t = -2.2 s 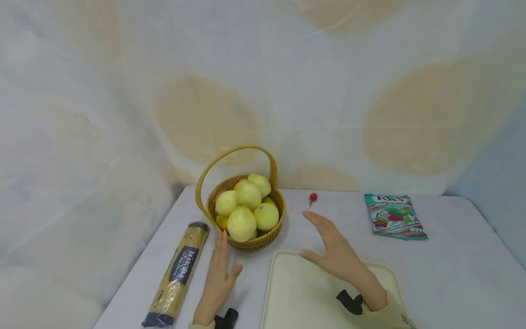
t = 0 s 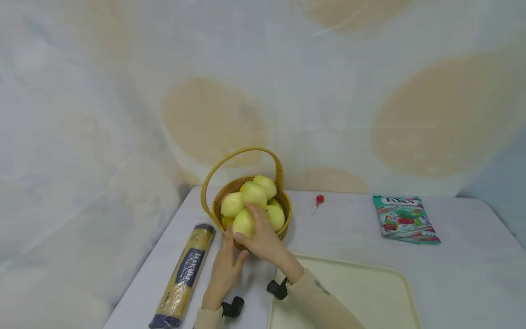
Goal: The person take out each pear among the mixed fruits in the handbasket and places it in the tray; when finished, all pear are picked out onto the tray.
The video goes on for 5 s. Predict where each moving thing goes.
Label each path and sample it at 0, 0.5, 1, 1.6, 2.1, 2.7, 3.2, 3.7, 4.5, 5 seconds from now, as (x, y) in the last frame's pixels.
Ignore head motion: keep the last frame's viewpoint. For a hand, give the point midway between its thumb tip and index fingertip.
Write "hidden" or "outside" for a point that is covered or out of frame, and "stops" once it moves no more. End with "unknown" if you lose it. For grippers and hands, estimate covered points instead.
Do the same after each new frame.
pale yellow pear: (246, 225) (245, 224) (248, 227) (269, 231) (286, 247) (288, 259) (290, 264) stops
right hand: (241, 219) (240, 220) (244, 223) (265, 229) (281, 242) (282, 248) (284, 239) (282, 224) (277, 211) (267, 207)

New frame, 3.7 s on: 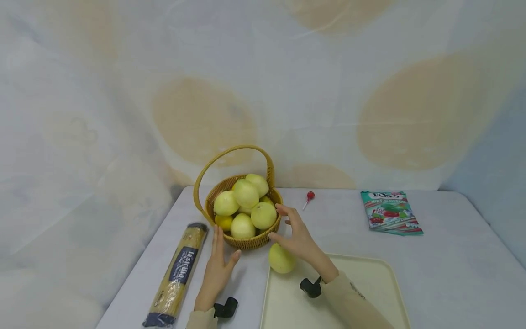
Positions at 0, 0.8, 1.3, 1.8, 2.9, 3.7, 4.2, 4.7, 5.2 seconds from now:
pale yellow pear: (263, 216) (263, 216) (263, 214) (262, 216) (270, 210) (302, 227) (309, 246) (311, 258) (313, 262)
right hand: (274, 219) (268, 207) (259, 204) (257, 205) (266, 203) (297, 222) (302, 241) (304, 254) (300, 243)

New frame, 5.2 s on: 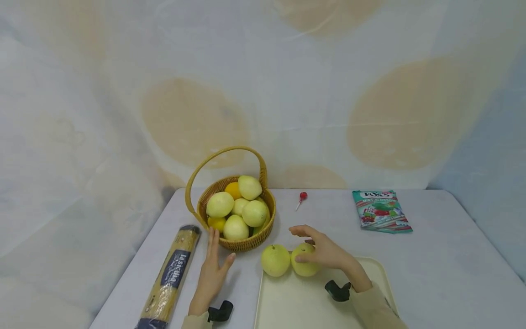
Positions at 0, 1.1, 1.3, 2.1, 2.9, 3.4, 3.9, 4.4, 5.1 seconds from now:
pale yellow pear: (255, 213) (255, 213) (255, 213) (254, 214) (257, 216) (291, 211) (314, 222) (335, 245) (337, 261)
right hand: (293, 243) (255, 206) (252, 206) (248, 215) (255, 215) (288, 208) (310, 219) (330, 241) (325, 253)

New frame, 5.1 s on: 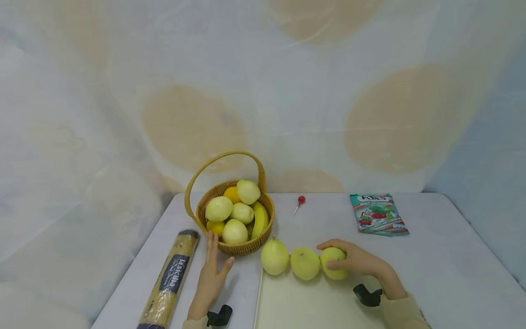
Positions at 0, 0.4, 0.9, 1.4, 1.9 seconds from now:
right hand: (323, 256) (324, 246) (303, 211) (270, 197) (258, 187)

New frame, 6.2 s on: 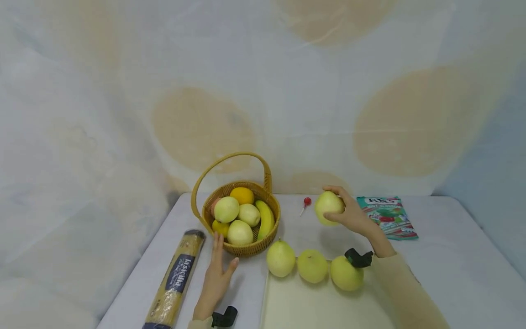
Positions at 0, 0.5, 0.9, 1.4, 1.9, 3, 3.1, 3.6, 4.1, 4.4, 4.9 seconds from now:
pale yellow pear: (330, 207) (338, 208) (354, 223) (372, 248) (376, 257) (376, 274) (377, 277) stops
right hand: (324, 201) (334, 201) (350, 215) (366, 238) (370, 247) (374, 263) (375, 262) (372, 246) (332, 220) (296, 209) (265, 200)

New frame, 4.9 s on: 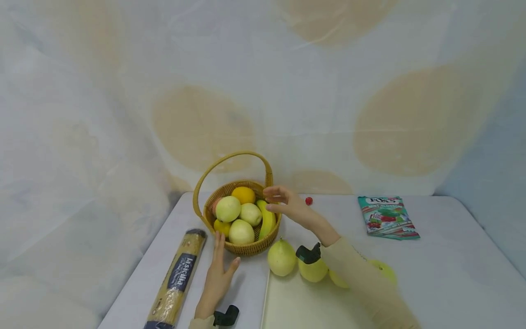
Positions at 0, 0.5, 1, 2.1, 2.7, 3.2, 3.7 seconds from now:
right hand: (266, 199) (247, 200) (240, 204) (229, 203) (234, 203) (233, 200) (231, 196)

